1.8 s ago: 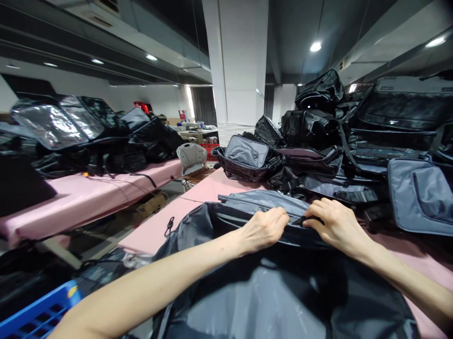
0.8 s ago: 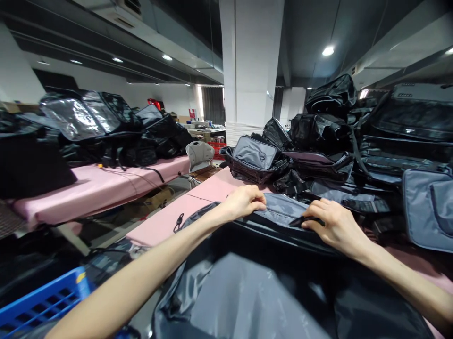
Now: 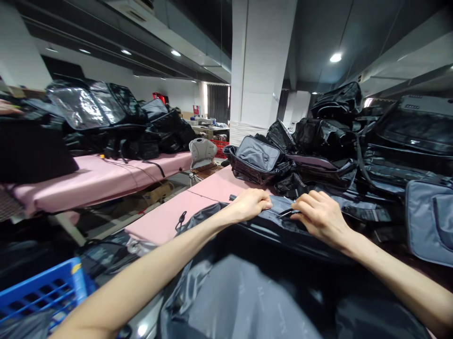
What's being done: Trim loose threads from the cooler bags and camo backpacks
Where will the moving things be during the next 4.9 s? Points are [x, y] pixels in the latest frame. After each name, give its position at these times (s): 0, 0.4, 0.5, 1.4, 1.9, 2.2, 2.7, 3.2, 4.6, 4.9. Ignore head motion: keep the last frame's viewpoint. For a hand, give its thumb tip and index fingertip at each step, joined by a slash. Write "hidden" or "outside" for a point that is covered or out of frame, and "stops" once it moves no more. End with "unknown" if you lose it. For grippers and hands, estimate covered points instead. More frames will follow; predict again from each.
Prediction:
black camo backpack with grey lining: [273, 275] [272, 275] [272, 275] [271, 275] [274, 275] [274, 276] [278, 281] [277, 281] [303, 252] [303, 244]
small black thread snips: [289, 213] [287, 212] [286, 212] [281, 210] [299, 216] [297, 219] [296, 220] [339, 187] hidden [391, 227]
left hand: [269, 204]/[267, 211] [269, 204]/[267, 211] [269, 204]/[266, 211] [268, 205]/[268, 211] [280, 217]/[277, 217] [279, 214]/[276, 217] [286, 215]/[283, 219] [280, 210]/[278, 205] [266, 207]/[264, 205] [292, 215]/[289, 210]
right hand: [292, 212]/[295, 212] [294, 210]/[293, 211] [295, 211]/[293, 212] [284, 210]/[287, 210] [303, 216]/[306, 215] [301, 218]/[304, 218] [300, 220]/[304, 222] [341, 192]/[339, 188] unknown

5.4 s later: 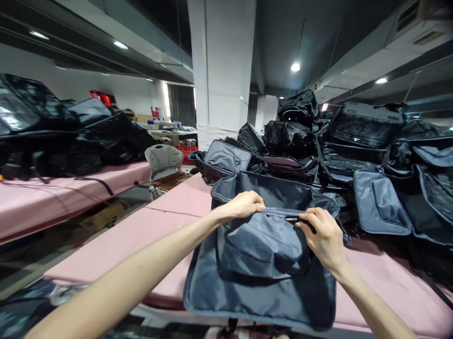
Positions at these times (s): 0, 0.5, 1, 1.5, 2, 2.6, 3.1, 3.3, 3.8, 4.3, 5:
small black thread snips: [297, 220] [291, 219] [294, 219] [292, 219] [286, 218] [280, 217] [287, 213] [287, 214] [287, 214] [300, 216] [295, 218]
left hand: [262, 209]/[261, 214] [261, 210]/[259, 217] [261, 210]/[260, 217] [261, 210]/[261, 217] [261, 210]/[261, 216] [262, 211]/[262, 215] [262, 210]/[262, 216] [262, 210]/[262, 215] [262, 210]/[263, 216] [266, 211]/[265, 214] [288, 229]/[279, 222]
right hand: [301, 220]/[301, 219] [293, 220]/[294, 218] [297, 220]/[297, 217] [294, 220]/[294, 217] [288, 220]/[288, 216] [281, 217]/[280, 217] [293, 213]/[290, 210] [293, 214]/[290, 212] [291, 214]/[290, 212] [303, 215]/[301, 214] [303, 218]/[300, 215]

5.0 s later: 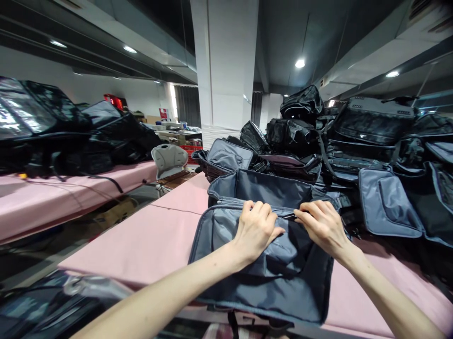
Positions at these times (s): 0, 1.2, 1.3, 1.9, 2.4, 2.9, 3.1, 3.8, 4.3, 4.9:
black camo backpack with grey lining: [265, 245] [265, 242] [264, 242] [265, 243] [265, 239] [264, 240] [262, 241] [272, 254] [258, 235] [255, 226]
small black thread snips: [290, 217] [291, 205] [293, 206] [293, 208] [272, 202] [269, 201] [286, 194] [358, 255] [330, 170] [309, 132]
left hand: [282, 228]/[274, 220] [259, 201]/[260, 206] [258, 201]/[259, 206] [253, 199]/[254, 205] [245, 200]/[248, 205] [242, 198]/[250, 198] [228, 197]/[234, 197] [208, 240]/[227, 238] [223, 170]/[228, 169] [225, 153]/[229, 165]
right hand: [298, 217]/[296, 214] [294, 205]/[293, 203] [299, 204]/[296, 202] [299, 207]/[297, 205] [278, 202]/[277, 200] [272, 201]/[271, 199] [290, 198]/[289, 194] [331, 250]/[327, 242] [323, 166]/[320, 164] [306, 135]/[305, 132]

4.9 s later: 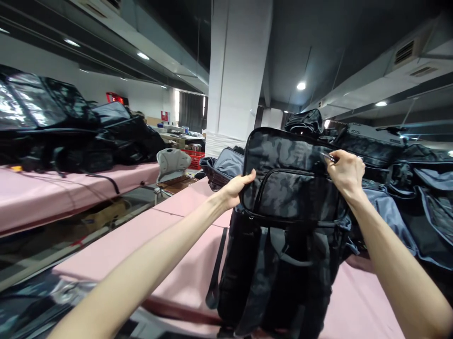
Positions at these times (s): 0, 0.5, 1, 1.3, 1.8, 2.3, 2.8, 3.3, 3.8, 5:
black camo backpack with grey lining: [283, 235] [285, 241] [284, 242] [275, 241] [293, 252] [294, 257] [293, 259] [294, 259] [297, 263] [298, 259]
small black thread snips: [328, 157] [325, 176] [238, 214] [281, 182] [275, 303] [277, 306] [358, 291] [346, 252] [348, 252] [370, 307]
left hand: [260, 170]/[262, 180] [259, 172]/[261, 179] [256, 170]/[259, 180] [256, 173]/[259, 179] [262, 182]/[259, 163] [297, 228]/[310, 232] [310, 245]/[318, 249] [258, 247]/[270, 237] [267, 277]/[268, 280] [265, 285]/[272, 290]
right hand: [326, 160]/[324, 156] [318, 177]/[320, 168] [250, 208]/[242, 212] [292, 179]/[276, 171] [287, 282]/[275, 283] [280, 299]/[274, 289] [338, 272]/[320, 263] [347, 251]/[329, 237] [351, 252]/[332, 235] [342, 299]/[340, 311]

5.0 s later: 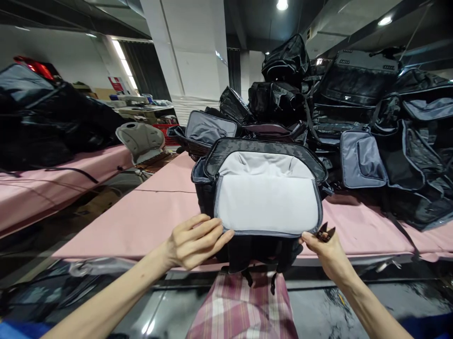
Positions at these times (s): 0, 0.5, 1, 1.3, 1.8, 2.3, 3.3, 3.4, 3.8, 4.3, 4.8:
small black thread snips: [325, 233] [323, 230] [348, 199] [333, 213] [320, 228] [354, 186] [341, 170] [343, 167] [328, 195] [322, 186] [322, 184]
left hand: [221, 236]/[230, 238] [205, 226]/[213, 225] [217, 177]/[226, 175] [209, 186]/[219, 183] [210, 195]/[217, 193] [228, 157]/[222, 165] [295, 181]/[289, 184] [294, 181]/[289, 186] [307, 177]/[304, 175] [311, 180]/[300, 182] [303, 174]/[300, 181]
right hand: [301, 232]/[300, 240] [299, 231]/[298, 236] [313, 199]/[316, 207] [306, 208]/[306, 213] [301, 227]/[300, 228] [330, 183]/[323, 174] [336, 168]/[332, 172] [341, 166]/[336, 170] [328, 196]/[326, 194] [322, 187]/[319, 186] [324, 186]/[321, 185]

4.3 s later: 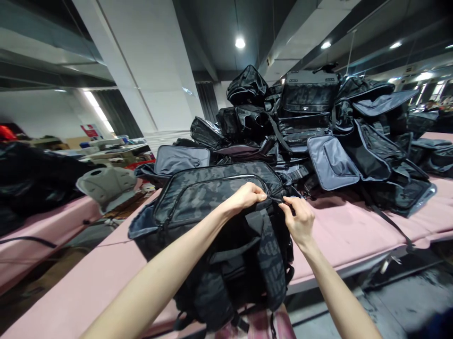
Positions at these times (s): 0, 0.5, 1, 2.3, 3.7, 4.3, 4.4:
black camo backpack with grey lining: [218, 243] [221, 243] [213, 248] [207, 253] [193, 252] stops
small black thread snips: [283, 202] [283, 199] [281, 239] [268, 238] [203, 259] [211, 261] [210, 264]
left hand: [268, 198]/[259, 203] [261, 194]/[260, 201] [247, 246]/[252, 251] [245, 248]/[245, 240] [195, 276]/[206, 264] [197, 274]/[195, 275] [198, 272]/[194, 277]
right hand: [283, 204]/[282, 202] [285, 202]/[284, 201] [277, 242]/[279, 236] [268, 243]/[265, 239] [217, 257]/[211, 256] [222, 259]/[214, 251] [219, 261]/[211, 254]

